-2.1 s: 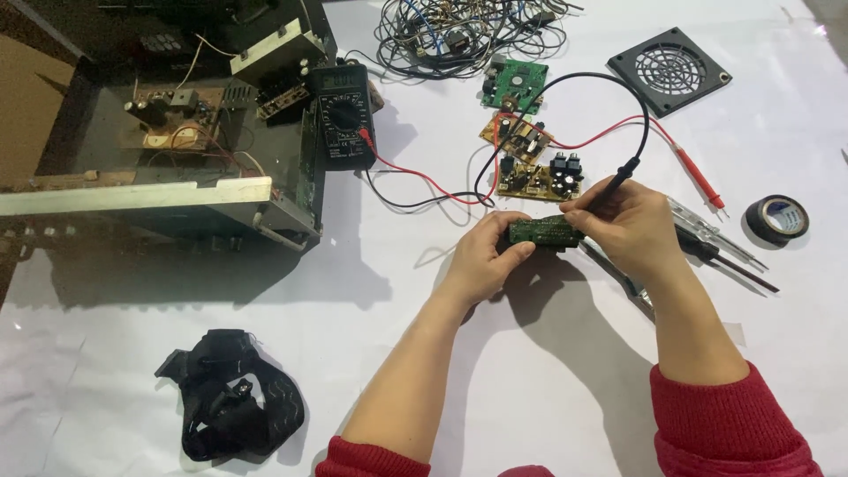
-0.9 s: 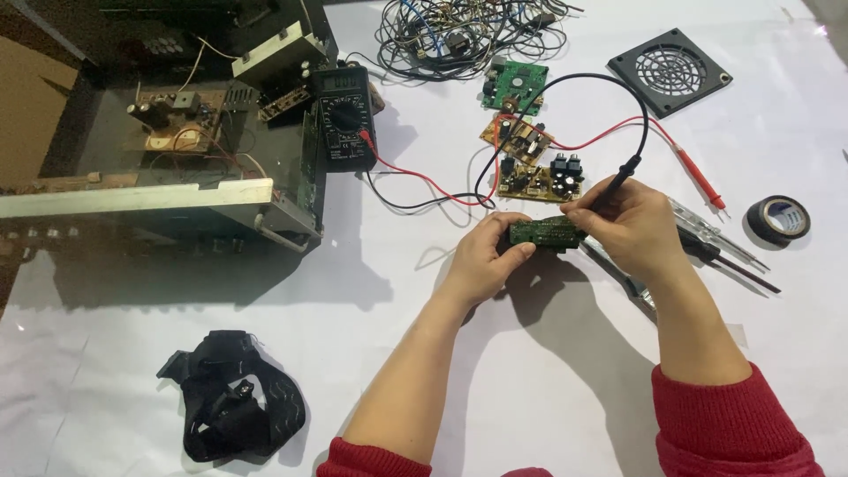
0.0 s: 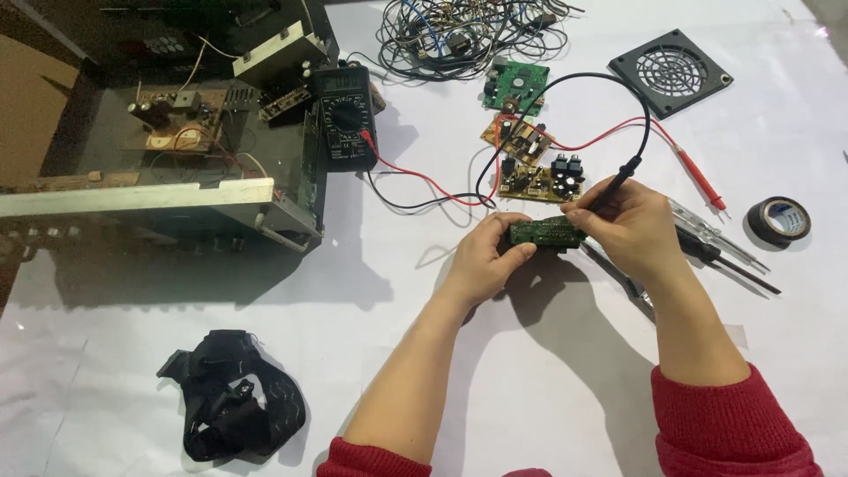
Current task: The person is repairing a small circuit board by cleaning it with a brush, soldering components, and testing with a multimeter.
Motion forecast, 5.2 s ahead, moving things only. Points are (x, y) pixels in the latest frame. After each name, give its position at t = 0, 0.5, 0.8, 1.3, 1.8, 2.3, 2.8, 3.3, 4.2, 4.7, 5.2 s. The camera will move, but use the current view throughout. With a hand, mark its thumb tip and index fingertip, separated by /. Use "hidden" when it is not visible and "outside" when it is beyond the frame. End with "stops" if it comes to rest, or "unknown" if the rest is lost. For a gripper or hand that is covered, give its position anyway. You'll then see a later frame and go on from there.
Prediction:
black multimeter probe: (611, 188) (613, 188) (607, 191) (611, 189) (617, 183) (604, 182) (596, 166) (607, 178) (620, 179) stops
right hand: (566, 215)/(578, 206) (563, 215)/(575, 205) (558, 220)/(573, 209) (564, 220)/(578, 210) (567, 215)/(584, 203) (563, 216)/(585, 183) (585, 198)/(587, 177) (589, 198)/(599, 190) (578, 199)/(592, 188) (572, 204)/(587, 194) (566, 205)/(585, 197)

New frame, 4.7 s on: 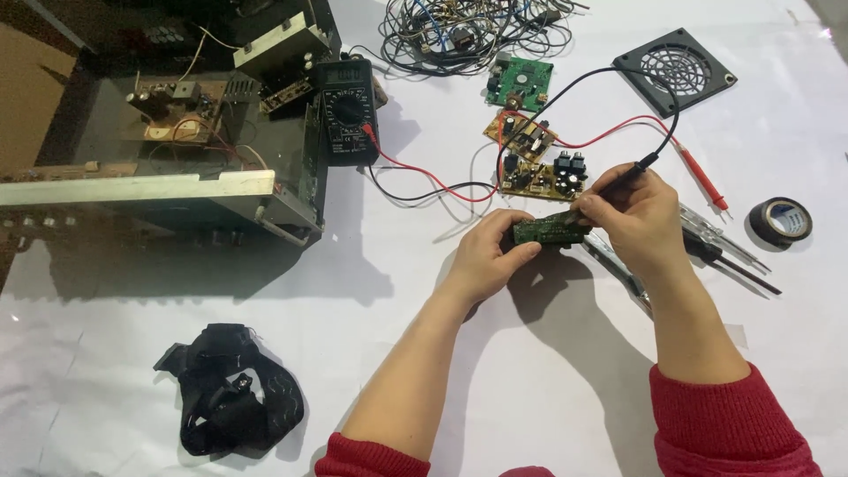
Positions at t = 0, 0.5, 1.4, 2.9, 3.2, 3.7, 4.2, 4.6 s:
small dark green circuit board: (550, 231) (549, 229) (548, 230) (557, 233) (555, 232) (554, 231) (555, 254) (546, 254)
black multimeter probe: (621, 179) (621, 184) (611, 192) (682, 152) stops
red multimeter probe: (704, 179) (704, 179) (704, 179) (699, 168) (691, 180) (720, 249) (635, 224) (619, 237)
left hand: (541, 245)/(531, 218) (537, 245)/(530, 219) (541, 245)/(531, 218) (536, 251)/(535, 230) (537, 252)/(533, 227) (535, 252)/(536, 228) (544, 269)/(539, 237) (535, 274)/(529, 242)
right hand: (575, 202)/(590, 192) (569, 202)/(589, 195) (559, 207)/(581, 199) (687, 176)/(691, 176) (700, 187)/(701, 170) (708, 251)/(701, 202) (652, 203)/(648, 204) (583, 243)/(609, 230)

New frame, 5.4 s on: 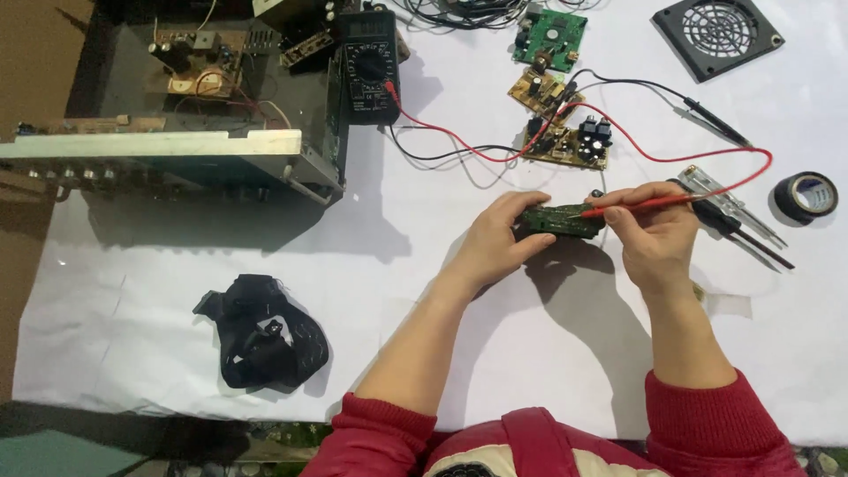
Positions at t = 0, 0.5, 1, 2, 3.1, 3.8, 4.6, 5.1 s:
red multimeter probe: (631, 207) (629, 206) (636, 206) (637, 207) (636, 210) (643, 205) (647, 203) (651, 202)
left hand: (550, 236)/(548, 199) (590, 375)/(616, 352) (584, 367)/(620, 348) (561, 247)/(562, 198) (569, 247)/(568, 212) stops
right hand: (608, 206)/(630, 201) (596, 210)/(619, 202) (600, 209)/(622, 201) (603, 209)/(623, 201) (602, 211)/(623, 205) (610, 206)/(630, 201) (616, 203)/(629, 194) (629, 197)/(632, 194)

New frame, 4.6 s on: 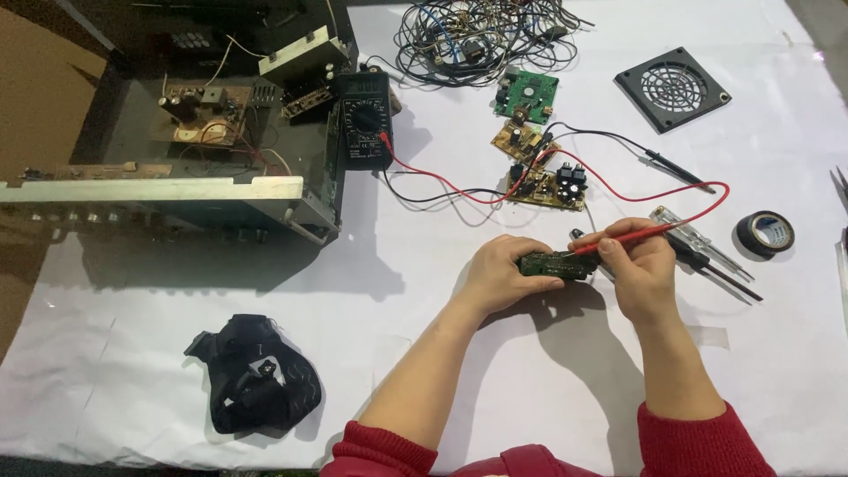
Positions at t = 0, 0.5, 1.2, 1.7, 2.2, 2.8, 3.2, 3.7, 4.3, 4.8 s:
red multimeter probe: (623, 240) (626, 238) (629, 238) (630, 239) (626, 243) (608, 247) (609, 246) (610, 245) (609, 245) (596, 251)
right hand: (595, 240)/(606, 232) (606, 235)/(609, 231) (613, 233)/(618, 228) (610, 233)/(616, 232) (598, 242)/(605, 240) (583, 247)/(590, 245) (583, 247)/(589, 244) (583, 244)/(589, 242) (582, 247)/(590, 243) (568, 254)/(577, 249)

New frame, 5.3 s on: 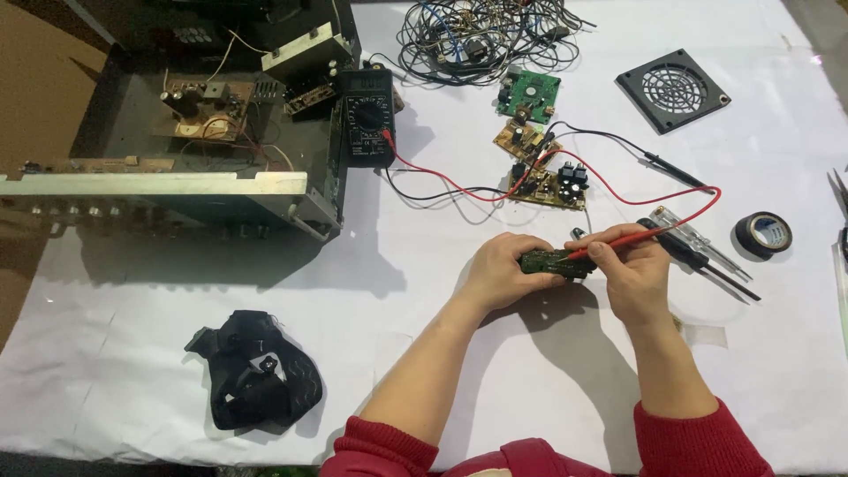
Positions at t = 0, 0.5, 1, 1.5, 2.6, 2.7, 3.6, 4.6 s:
red multimeter probe: (612, 244) (611, 245) (616, 243) (615, 243) (624, 240) stops

